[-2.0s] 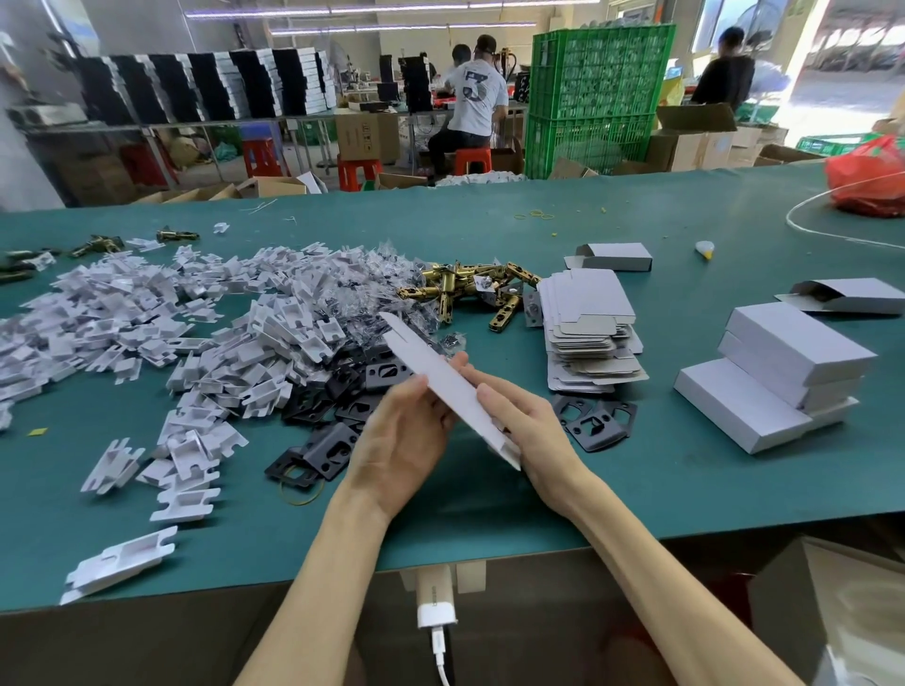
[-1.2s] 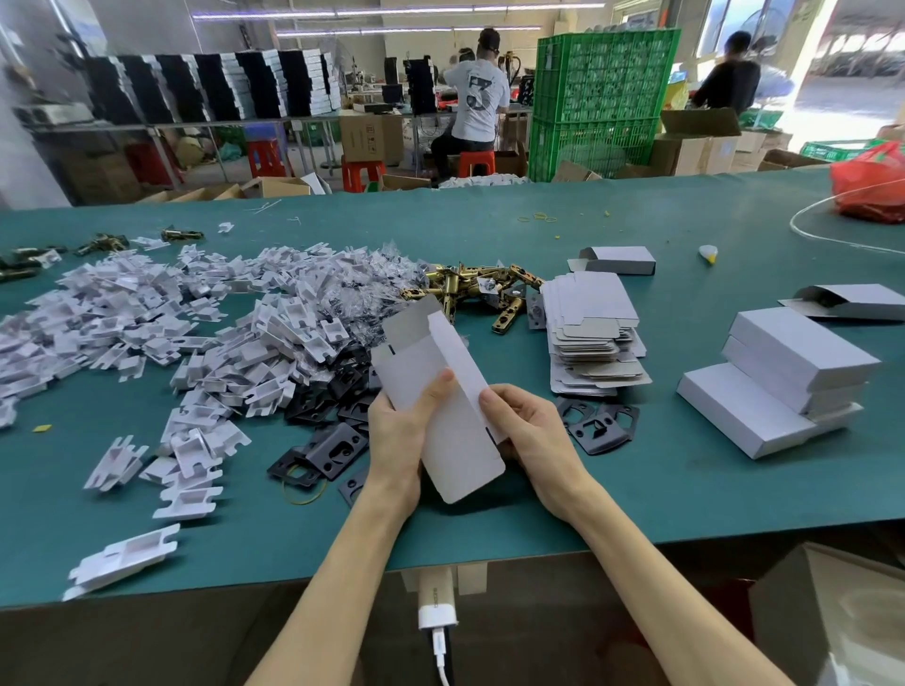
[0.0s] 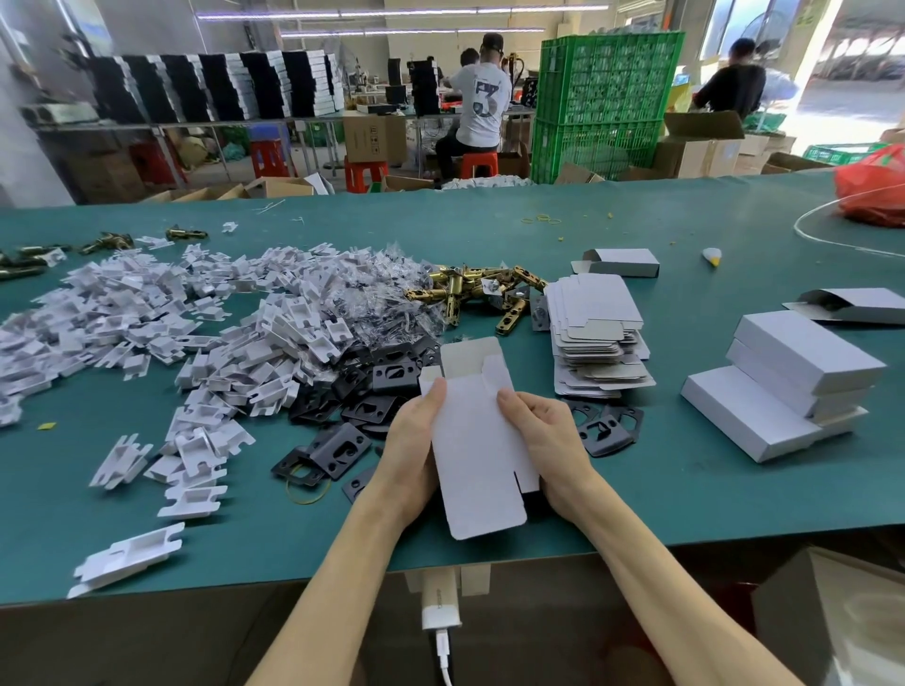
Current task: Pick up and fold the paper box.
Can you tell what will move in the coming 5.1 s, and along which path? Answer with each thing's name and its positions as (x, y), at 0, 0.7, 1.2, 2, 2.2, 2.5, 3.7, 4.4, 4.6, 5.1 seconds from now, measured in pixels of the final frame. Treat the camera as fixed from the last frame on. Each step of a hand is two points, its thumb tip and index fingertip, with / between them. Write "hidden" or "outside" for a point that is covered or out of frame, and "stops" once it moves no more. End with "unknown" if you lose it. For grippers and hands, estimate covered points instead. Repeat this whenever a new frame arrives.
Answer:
white paper box: (477, 438) (492, 444) (501, 453) (483, 440) (449, 411) (485, 401) (488, 400) (496, 399) (499, 398) (472, 379)
left hand: (446, 382)/(477, 390) (455, 372)/(430, 343) (465, 390)/(473, 380) (437, 380)/(425, 336) (394, 377)/(393, 354) (407, 363)/(411, 383) (408, 371)/(421, 358) (429, 378)/(425, 350) (438, 382)/(429, 350) (434, 378)/(410, 353)
right hand: (500, 391)/(486, 421) (491, 391)/(497, 363) (496, 388)/(492, 378) (481, 398)/(485, 376) (469, 412)/(462, 383) (507, 388)/(515, 375) (517, 381)/(515, 389) (520, 379)/(517, 387) (520, 378)/(518, 387) (552, 363)/(509, 371)

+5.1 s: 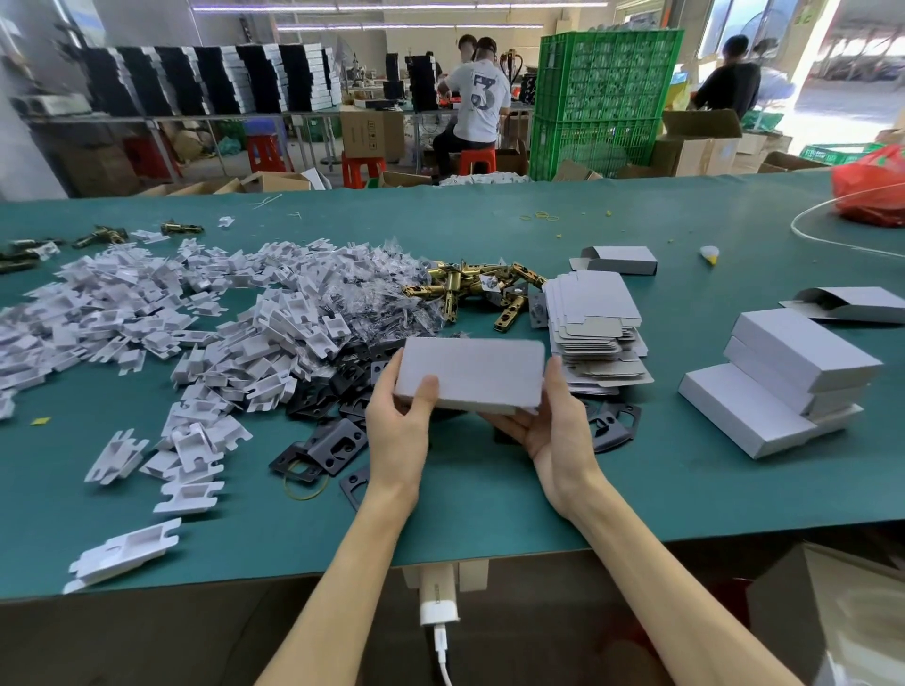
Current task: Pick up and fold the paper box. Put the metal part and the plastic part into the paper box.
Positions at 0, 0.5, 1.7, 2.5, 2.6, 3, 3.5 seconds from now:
white paper box: (471, 375) (484, 368) (433, 365) (438, 365) (439, 365) (441, 367) (459, 371)
brass door latch: (509, 313) (509, 313) (509, 313) (510, 303) (507, 299) (503, 288) (497, 269)
left hand: (433, 374)/(409, 349) (425, 364)/(463, 399) (435, 369)/(428, 378) (441, 370)/(434, 381) (442, 368)/(434, 379) (441, 370)/(435, 380) (459, 379)/(447, 371)
right hand: (551, 359)/(508, 367) (482, 395)/(482, 376) (476, 318)/(490, 318) (507, 345)/(509, 326) (509, 341)/(506, 321) (531, 286)/(517, 277) (530, 237)/(523, 242)

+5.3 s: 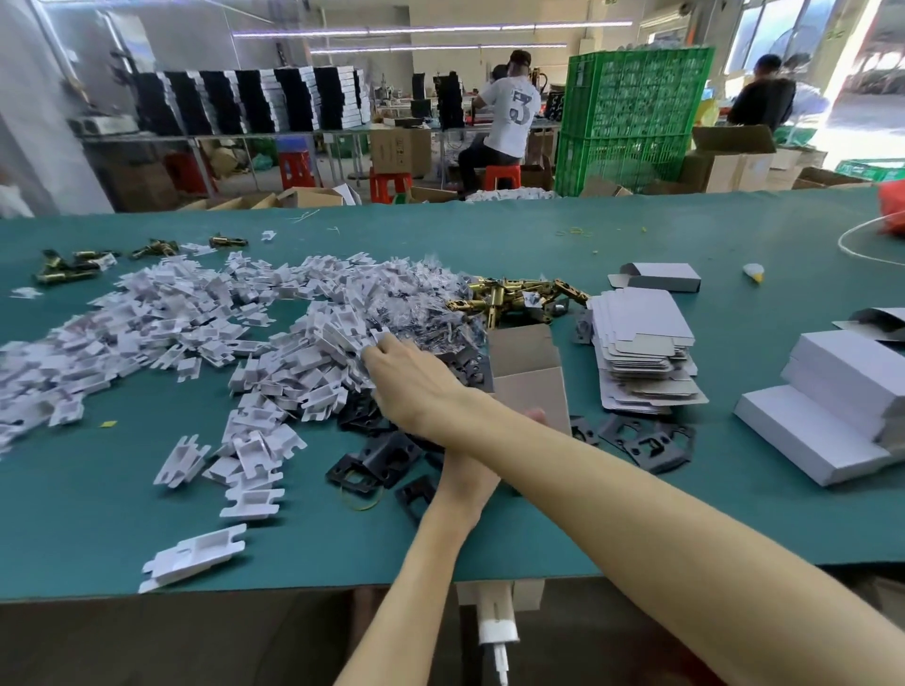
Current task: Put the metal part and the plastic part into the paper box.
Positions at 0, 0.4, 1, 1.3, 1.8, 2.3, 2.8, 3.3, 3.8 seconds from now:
white paper box: hidden hidden (535, 420) (535, 411) (539, 414) (516, 404) stops
white plastic part: hidden (380, 341) (452, 296) (537, 328) (553, 354) hidden hidden hidden hidden
black metal strike plate: (581, 429) (581, 429) (581, 429) (581, 429) (581, 429) (581, 429) (582, 438) (555, 328) (526, 324)
right hand: (391, 374)/(378, 365) (395, 379)/(384, 352) (467, 290)/(456, 287) (541, 313)/(539, 307) (549, 331)/(539, 336) (569, 383)/(561, 373) (569, 434)/(580, 415) (572, 302)/(553, 300) (530, 322)/(531, 318)

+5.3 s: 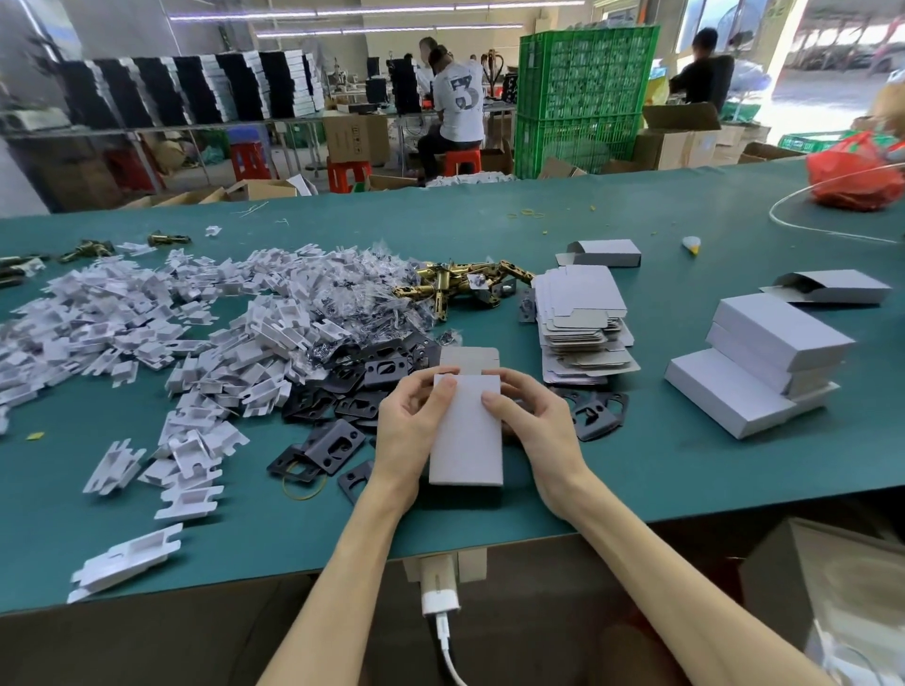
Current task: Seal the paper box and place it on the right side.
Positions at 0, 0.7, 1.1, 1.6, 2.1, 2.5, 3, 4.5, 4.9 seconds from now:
white paper box: (467, 424) (469, 441) (468, 440) (471, 400) (498, 401) stops
left hand: (453, 378)/(454, 374) (449, 383)/(466, 375) (445, 379)/(459, 366) (412, 363)/(411, 342) (448, 376)/(453, 363) (447, 382)/(450, 369) (438, 382)/(450, 370) (441, 391)/(452, 363) (440, 390)/(451, 362)
right hand: (484, 396)/(485, 377) (484, 396)/(476, 391) (479, 393)/(485, 373) (487, 393)/(495, 377) (513, 375)/(517, 378) (513, 374)/(508, 381) (508, 377)/(505, 380) (513, 371)/(514, 396) (513, 370)/(510, 391)

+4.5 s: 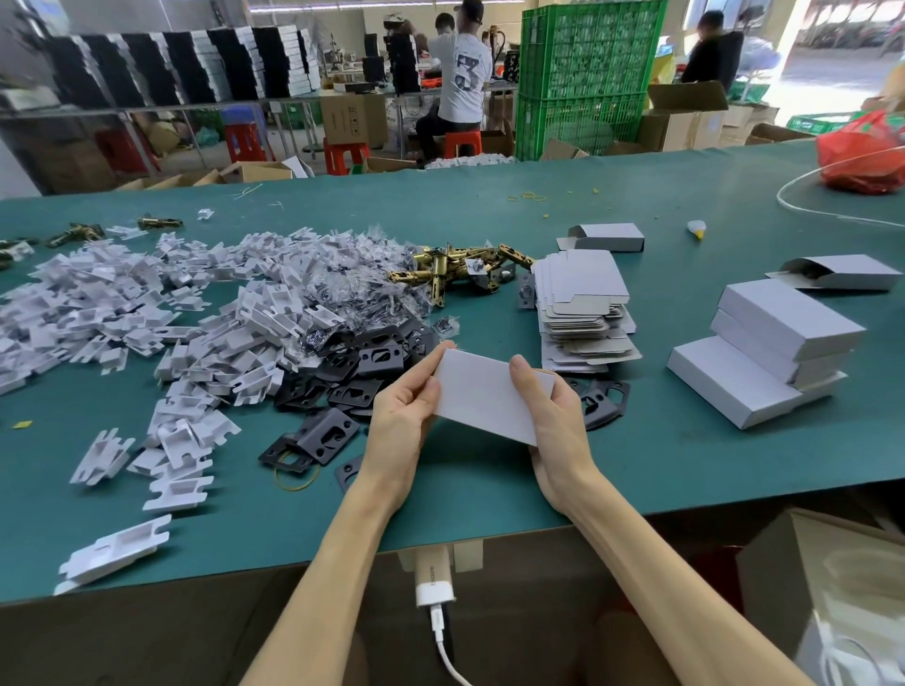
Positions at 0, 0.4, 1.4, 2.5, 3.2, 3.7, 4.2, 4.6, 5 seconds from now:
left hand: (437, 379)/(448, 350) (436, 379)/(447, 350) (438, 386)/(439, 340) (440, 376)/(452, 356) (429, 371)/(437, 370) (430, 377)/(445, 362) (455, 389)/(454, 356) (447, 380)/(445, 345) (447, 388)/(458, 363)
right hand: (510, 359)/(512, 385) (511, 358)/(508, 380) (514, 361)/(512, 376) (526, 358)/(519, 371) (505, 363)/(503, 377) (516, 358)/(516, 379) (517, 358)/(519, 373) (491, 370)/(527, 354) (448, 433)/(490, 364)

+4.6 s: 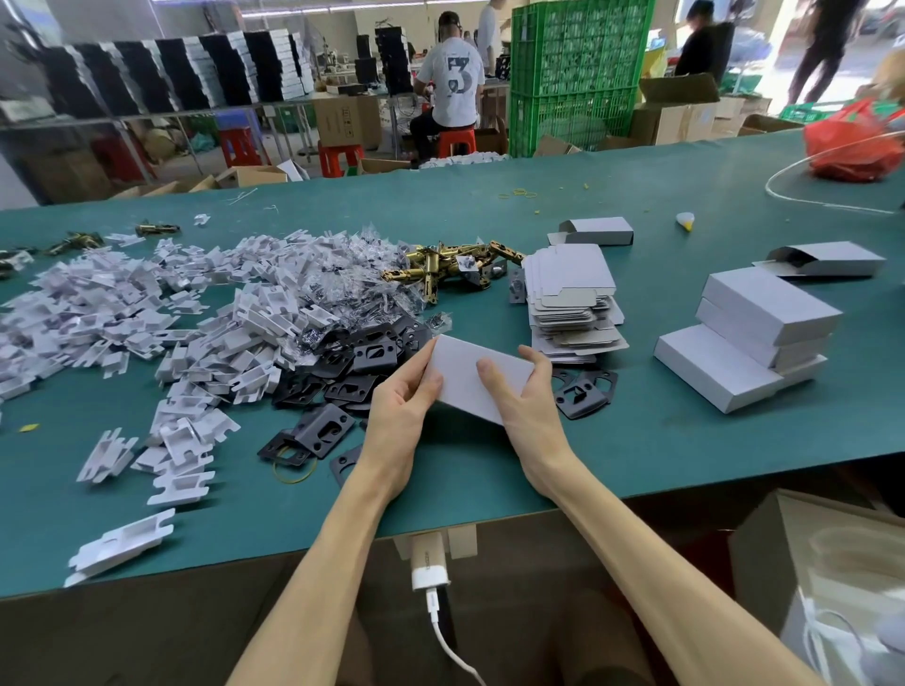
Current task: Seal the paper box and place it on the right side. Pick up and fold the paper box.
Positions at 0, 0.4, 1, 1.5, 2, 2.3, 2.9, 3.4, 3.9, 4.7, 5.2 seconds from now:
white paper box: (478, 379) (476, 401) (604, 340) (706, 334) (713, 339) stops
flat white paper box blank: (568, 270) (568, 270) (568, 270) (568, 270) (568, 270) (566, 274) (506, 345) (384, 382) (397, 372) stops
left hand: (439, 373)/(436, 340) (439, 382)/(449, 356) (441, 376)/(466, 368) (438, 383)/(466, 379) (437, 382)/(463, 379) (437, 382)/(463, 379) (404, 349)/(445, 351) (398, 366)/(414, 340) (417, 353)/(434, 335) (417, 363)/(444, 340) (409, 363)/(445, 346)
right hand: (480, 362)/(517, 347) (440, 424)/(480, 356) (582, 360)/(606, 304) (691, 350)/(704, 314) (567, 286)/(584, 272) (552, 317)/(586, 306) (502, 349)/(487, 328) (436, 413)/(451, 355) (438, 404)/(437, 384) (448, 397)/(442, 384) (448, 394)/(440, 384)

